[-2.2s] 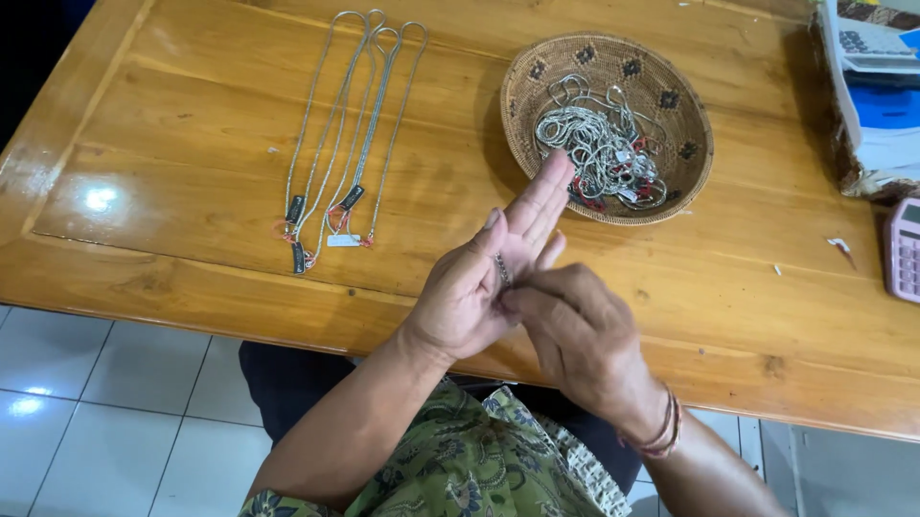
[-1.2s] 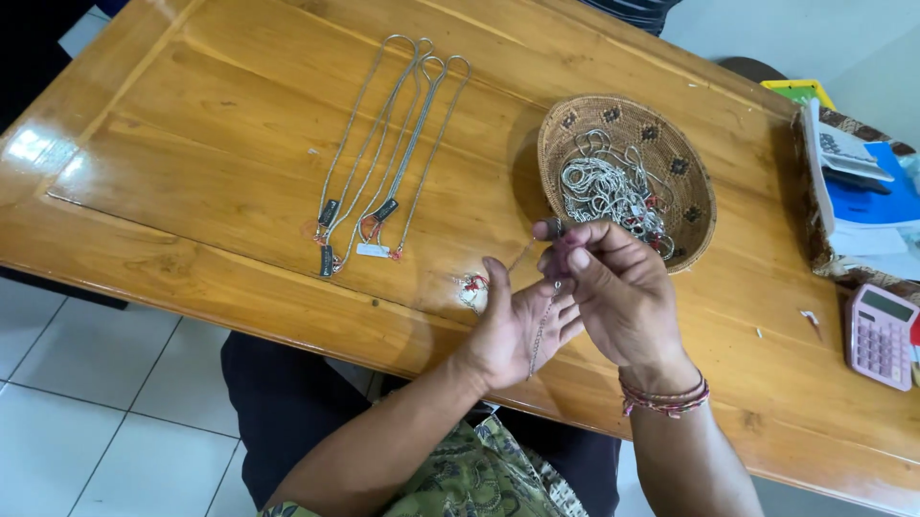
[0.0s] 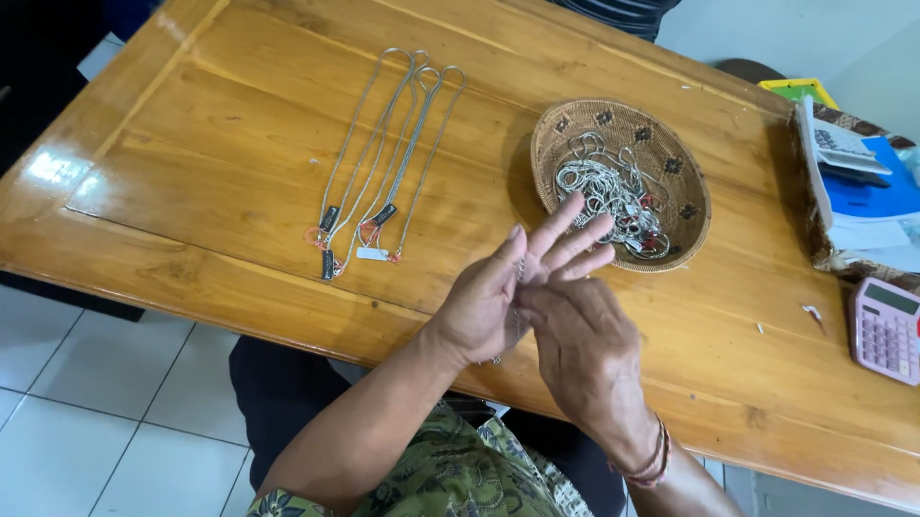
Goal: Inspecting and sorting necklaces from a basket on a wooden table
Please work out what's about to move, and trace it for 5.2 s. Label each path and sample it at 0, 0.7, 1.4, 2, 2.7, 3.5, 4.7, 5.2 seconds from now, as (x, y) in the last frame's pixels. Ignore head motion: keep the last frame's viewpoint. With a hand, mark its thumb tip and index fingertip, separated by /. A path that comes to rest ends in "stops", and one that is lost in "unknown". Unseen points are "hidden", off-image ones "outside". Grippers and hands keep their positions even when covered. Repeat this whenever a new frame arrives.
silver link chain necklace: (517, 294) (519, 306) (510, 302) (511, 300) (535, 363) (521, 312) (520, 298) (517, 296)
small maroon polishing cloth: (528, 327) (532, 291) (510, 335) (581, 299) (603, 313) (636, 285) (534, 323) (537, 327)
left hand: (518, 231)/(581, 200) (524, 230)/(582, 201) (516, 228)/(579, 198) (504, 223)/(589, 225) (536, 289)/(638, 384) (535, 241)/(607, 245) (524, 237)/(576, 203) (521, 232)/(575, 196)
right hand: (529, 305)/(523, 291) (538, 302)/(531, 292) (520, 336)/(516, 323) (589, 324)/(581, 313) (574, 322)/(571, 325) (629, 294)/(638, 268) (534, 337)/(541, 325) (539, 338)/(555, 330)

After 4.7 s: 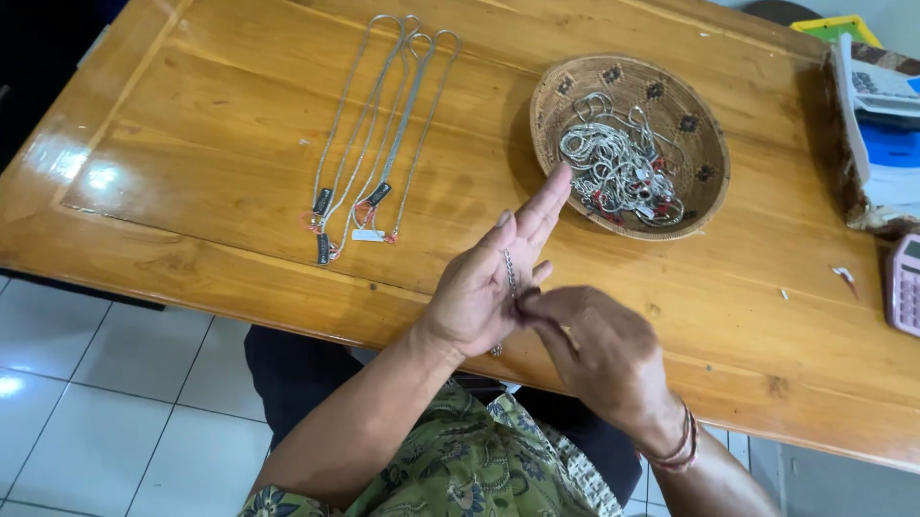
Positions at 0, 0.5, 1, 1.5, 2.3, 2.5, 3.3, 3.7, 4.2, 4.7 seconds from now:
silver link chain necklace: (510, 279) (507, 276) (511, 278) (508, 278) (525, 300) (522, 291) (524, 308) (527, 305) (521, 302) (506, 275)
small maroon polishing cloth: (528, 304) (531, 308) (536, 303) (557, 332) (567, 273) (573, 244) (509, 281) (514, 279) (514, 277) (504, 350)
left hand: (508, 214)/(568, 173) (504, 209)/(566, 166) (507, 208)/(576, 167) (498, 202)/(563, 161) (479, 226)/(593, 231) (496, 231)/(582, 240) (516, 231)/(567, 200) (519, 230)/(572, 199) (520, 223)/(581, 187) (494, 204)/(559, 166)
right hand: (528, 319)/(534, 306) (534, 319)/(548, 311) (540, 307)/(554, 303) (561, 342)/(552, 330) (526, 258)/(529, 262) (529, 233)/(541, 239) (523, 287)/(522, 274) (526, 290)/(529, 275) (521, 298)/(523, 282) (508, 360)/(508, 357)

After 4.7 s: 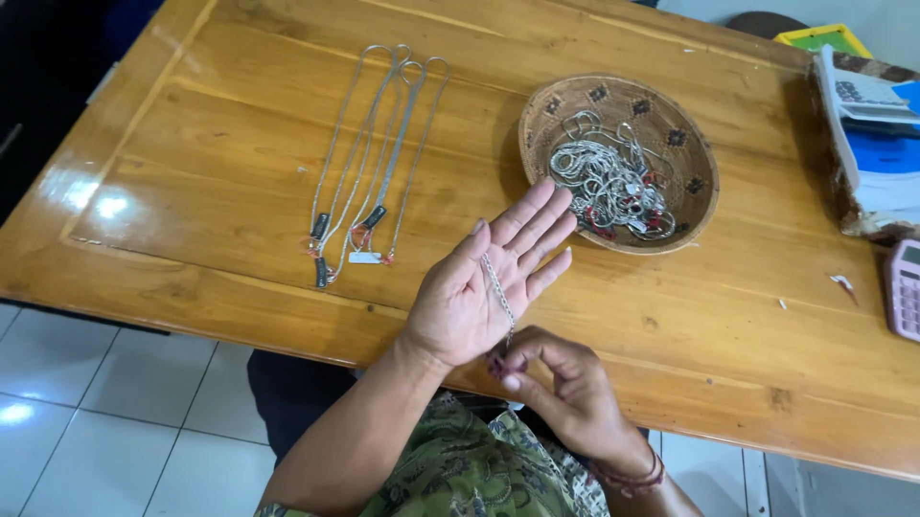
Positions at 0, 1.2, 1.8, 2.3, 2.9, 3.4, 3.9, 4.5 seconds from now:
silver link chain necklace: (499, 292) (480, 305) (494, 321) (495, 349) (497, 328) (498, 327) (522, 277) (524, 279)
small maroon polishing cloth: (500, 366) (502, 312) hidden hidden (579, 277) (499, 304) (518, 310) (522, 328)
left hand: (484, 223)/(548, 184) (477, 230)/(552, 177) (456, 238)/(581, 242) (452, 250)/(593, 287) (490, 249)/(581, 238) (498, 241)/(565, 207) (506, 200)/(592, 172) (513, 193)/(595, 162)
right hand: (504, 376)/(504, 372) (504, 326)/(506, 318) (523, 289)/(511, 266) (522, 319)/(527, 306) (542, 283)/(549, 265) (508, 325)/(508, 307) (525, 316)/(523, 302) (537, 327)/(530, 319)

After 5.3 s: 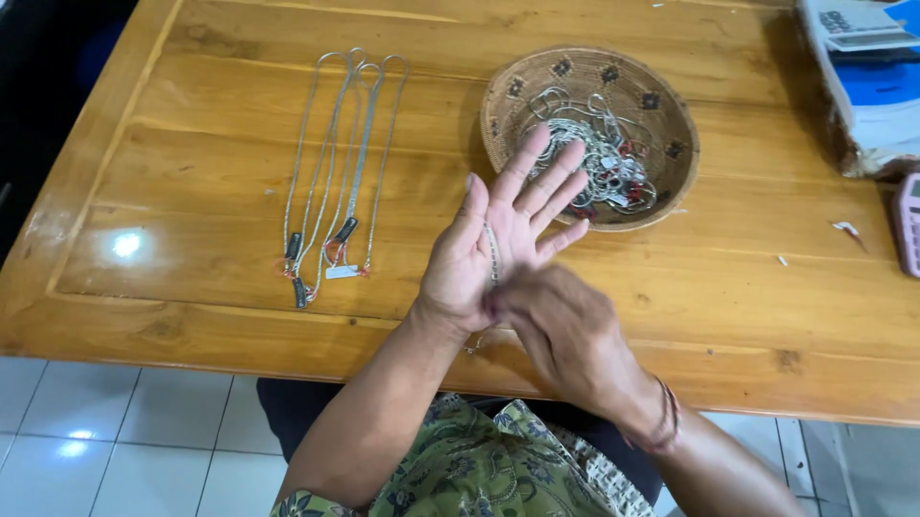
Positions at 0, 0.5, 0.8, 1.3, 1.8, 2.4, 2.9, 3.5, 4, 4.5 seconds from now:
silver link chain necklace: (493, 261) (515, 307) (521, 334) (531, 313) (515, 298) (516, 282) (511, 283) (507, 274) (500, 270) (546, 310)
small maroon polishing cloth: (492, 304) (547, 266) (565, 296) (597, 199) (514, 308) (514, 332) (511, 334) (536, 330) (542, 337) (567, 246)
left hand: (473, 173)/(543, 128) (489, 222)/(608, 263) (509, 252)/(642, 323) (540, 257)/(639, 260) (511, 223)/(573, 169) (510, 195)/(565, 130) (509, 195)/(563, 131) (495, 181)/(555, 118) (470, 191)/(525, 151) (489, 247)/(589, 243)
right hand: (505, 307)/(497, 306) (558, 269)/(529, 250) (563, 302)/(567, 295) (588, 206)/(576, 200) (525, 312)/(517, 301) (528, 333)/(520, 324) (524, 334)/(515, 324) (540, 340)/(538, 334) (552, 337)/(549, 333) (578, 244)/(576, 239)

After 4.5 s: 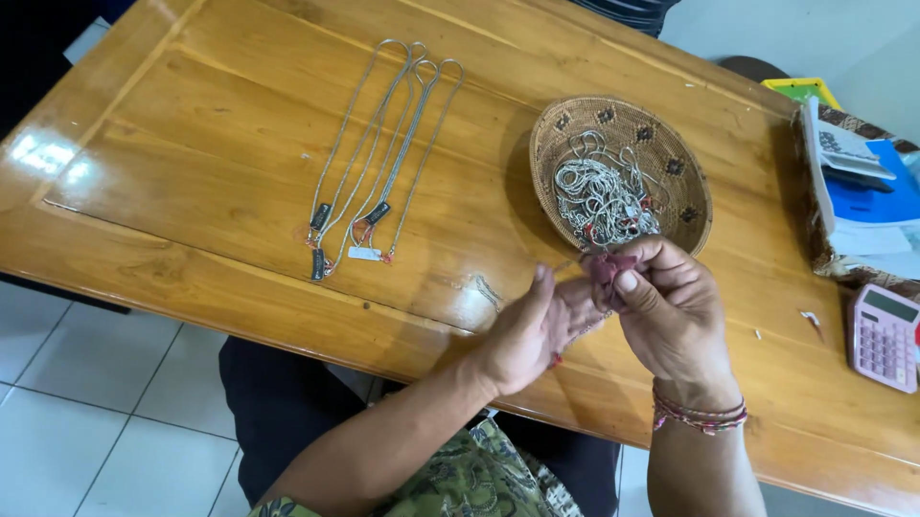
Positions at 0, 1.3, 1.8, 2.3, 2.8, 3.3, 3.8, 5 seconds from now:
silver link chain necklace: (575, 330) (593, 272) (585, 274) (580, 289) (583, 236) (559, 271) (555, 263) (589, 279)
small maroon polishing cloth: (609, 274) (617, 229) (599, 243) (577, 260) (569, 267) (539, 339) (558, 352) (653, 248)
left hand: (536, 259)/(623, 276) (616, 185)/(701, 170) (601, 199)/(669, 171) (599, 194)/(664, 159) (602, 187)/(673, 143) (582, 185)/(639, 146) (565, 181)/(621, 147) (564, 322)/(580, 302)
right hand: (621, 274)/(618, 269) (631, 246)/(636, 246) (607, 258)/(612, 262) (590, 272)/(593, 264) (587, 277)/(584, 269) (549, 340)/(545, 342) (563, 357)/(561, 354) (671, 266)/(674, 254)

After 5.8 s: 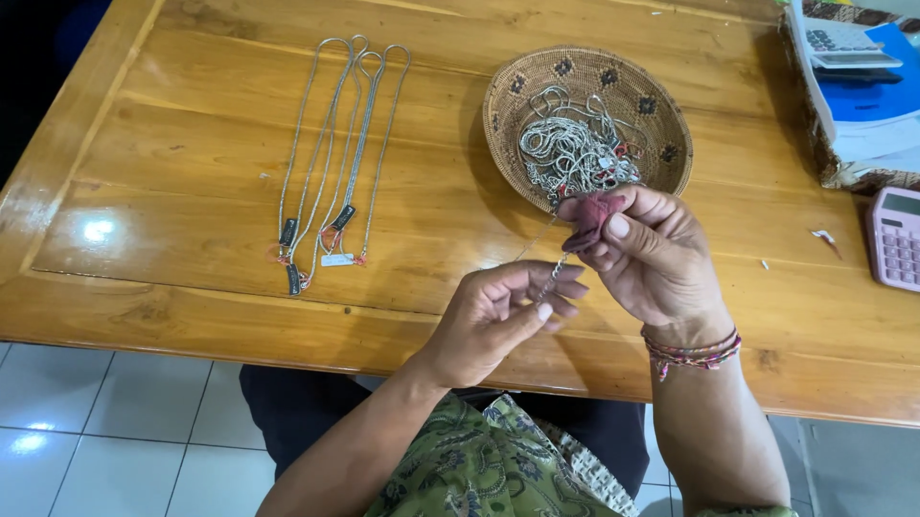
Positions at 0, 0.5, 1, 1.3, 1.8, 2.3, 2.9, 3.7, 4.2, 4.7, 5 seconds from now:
silver link chain necklace: (555, 273) (587, 210) (545, 258) (523, 235) (484, 221) (468, 222) (488, 230) (460, 268) (465, 285) (471, 288) (469, 272)
small maroon polishing cloth: (591, 221) (651, 188) (593, 187) (613, 268) (511, 369) (501, 381) (547, 351) (519, 293) (483, 290) (504, 281) (469, 320)
left hand: (554, 307)/(575, 278) (571, 231)/(584, 205) (541, 243)/(578, 225) (512, 227)/(546, 183) (477, 152)/(480, 100) (440, 130)/(446, 70) (437, 169)/(524, 110) (456, 187)/(517, 123) (461, 198)/(518, 132) (469, 202)/(525, 135) (468, 210)/(525, 139)
right hand: (609, 228)/(603, 211) (676, 203)/(674, 169) (604, 202)/(590, 187) (608, 269)/(607, 272) (521, 376)/(520, 369) (509, 393)/(506, 384) (558, 376)/(538, 362) (525, 308)/(521, 301) (490, 297)/(487, 293) (502, 290)/(500, 287) (479, 324)/(470, 317)

